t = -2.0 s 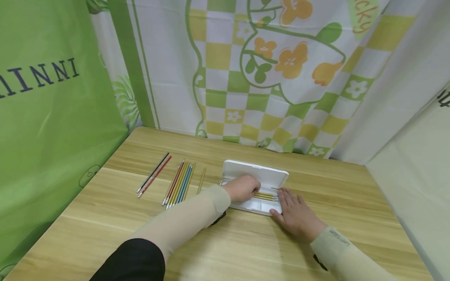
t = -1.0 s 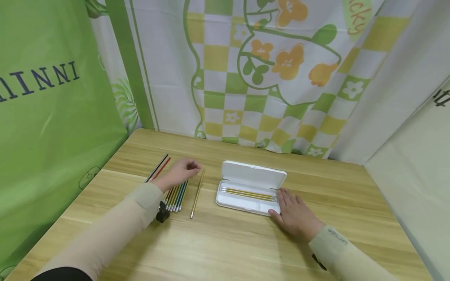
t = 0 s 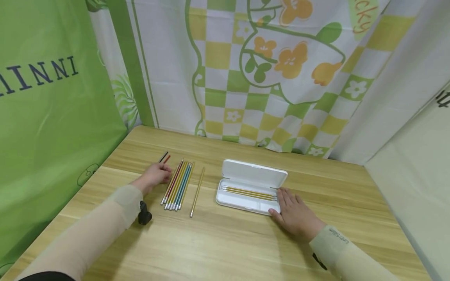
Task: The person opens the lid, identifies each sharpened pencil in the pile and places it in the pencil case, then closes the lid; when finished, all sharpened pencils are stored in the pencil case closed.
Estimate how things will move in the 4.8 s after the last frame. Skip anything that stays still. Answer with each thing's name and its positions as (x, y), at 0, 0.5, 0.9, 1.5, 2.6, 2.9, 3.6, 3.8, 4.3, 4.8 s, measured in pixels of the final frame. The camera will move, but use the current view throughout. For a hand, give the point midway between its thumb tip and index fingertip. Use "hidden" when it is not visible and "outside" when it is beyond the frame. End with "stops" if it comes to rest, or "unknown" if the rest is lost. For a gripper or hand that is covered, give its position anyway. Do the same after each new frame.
yellow pencil: (169, 183) (169, 183) (169, 184) (167, 183) (191, 192) (194, 177) (233, 184) (239, 187) (248, 190) (251, 190)
left hand: (175, 173) (176, 176) (177, 178) (174, 177) (195, 192) (201, 179) (240, 184) (247, 187) (251, 188) (251, 190)

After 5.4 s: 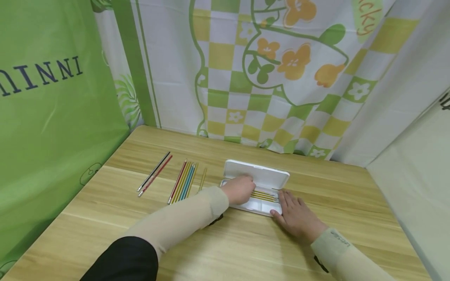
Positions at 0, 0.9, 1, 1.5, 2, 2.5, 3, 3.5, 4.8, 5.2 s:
red pencil: (178, 182) (178, 182) (178, 182) (178, 182) (178, 182) (177, 183) (173, 182) (173, 181) (181, 173) (214, 177)
left hand: (251, 191) (207, 165) (199, 160) (181, 171) (182, 175) (181, 177) (180, 178) (180, 176) (188, 174) (217, 180)

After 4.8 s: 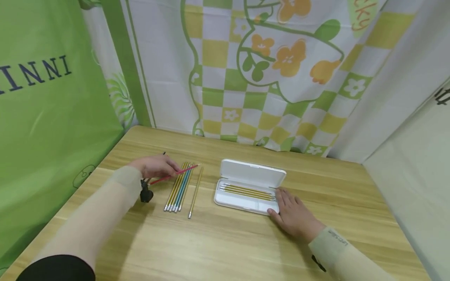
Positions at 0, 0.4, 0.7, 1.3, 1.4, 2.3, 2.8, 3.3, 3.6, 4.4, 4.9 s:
red pencil: (174, 174) (208, 178) (229, 184) (245, 190) stops
yellow pencil: (174, 187) (174, 187) (174, 187) (174, 187) (174, 187) (174, 187) (174, 187) (174, 187) (174, 187) (163, 191) (157, 186)
yellow pencil: (176, 187) (176, 187) (176, 187) (176, 187) (176, 187) (176, 187) (176, 187) (176, 187) (176, 187) (170, 189) (165, 189)
yellow pencil: (179, 187) (179, 187) (179, 187) (179, 187) (179, 187) (179, 187) (179, 187) (179, 187) (179, 187) (171, 189) (167, 190)
left hand: (183, 174) (213, 180) (233, 185) (248, 189) (248, 190) (250, 189) (251, 187) (241, 188) (218, 186) (187, 173) (183, 176)

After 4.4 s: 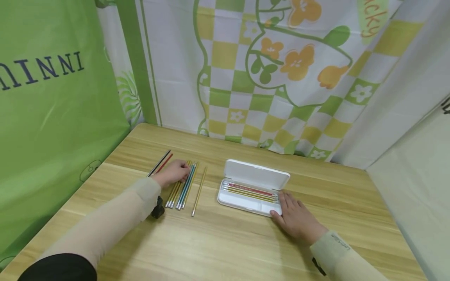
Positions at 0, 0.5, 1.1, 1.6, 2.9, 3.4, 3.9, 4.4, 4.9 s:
blue pencil: (186, 186) (186, 186) (184, 186) (183, 187) (234, 180) (250, 191) (257, 194) (258, 196) (250, 192)
yellow pencil: (175, 186) (173, 182) (167, 172) stops
yellow pencil: (179, 186) (174, 185) hidden hidden hidden (171, 180) stops
left hand: (192, 171) (188, 174) (189, 177) (190, 177) (240, 180) (255, 191) (262, 194) (261, 194) (250, 190)

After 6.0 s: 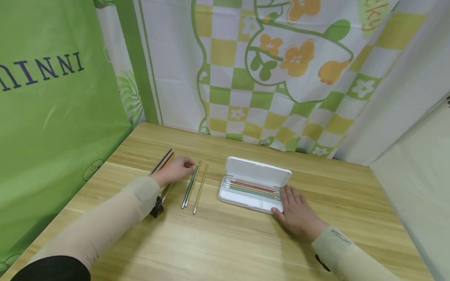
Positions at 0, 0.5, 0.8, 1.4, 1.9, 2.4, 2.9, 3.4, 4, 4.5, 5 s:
blue pencil: (190, 185) (190, 185) (190, 185) (188, 184) (186, 185) (188, 182) (206, 172) (229, 165) (247, 180) (253, 187) (256, 192)
left hand: (198, 166) (194, 174) (195, 176) (196, 178) (196, 179) (198, 174) (215, 162) (237, 162) (252, 180) (258, 185) (258, 191)

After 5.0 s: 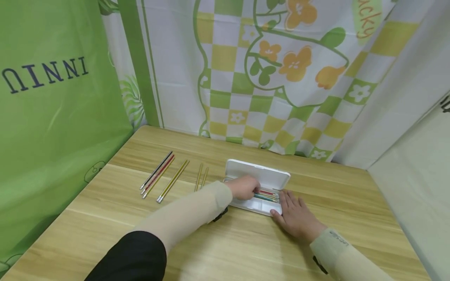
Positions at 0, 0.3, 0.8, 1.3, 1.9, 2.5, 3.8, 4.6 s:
left hand: (257, 193) (257, 194) (255, 167) (234, 156) (230, 171) (229, 185) (226, 181) (189, 163)

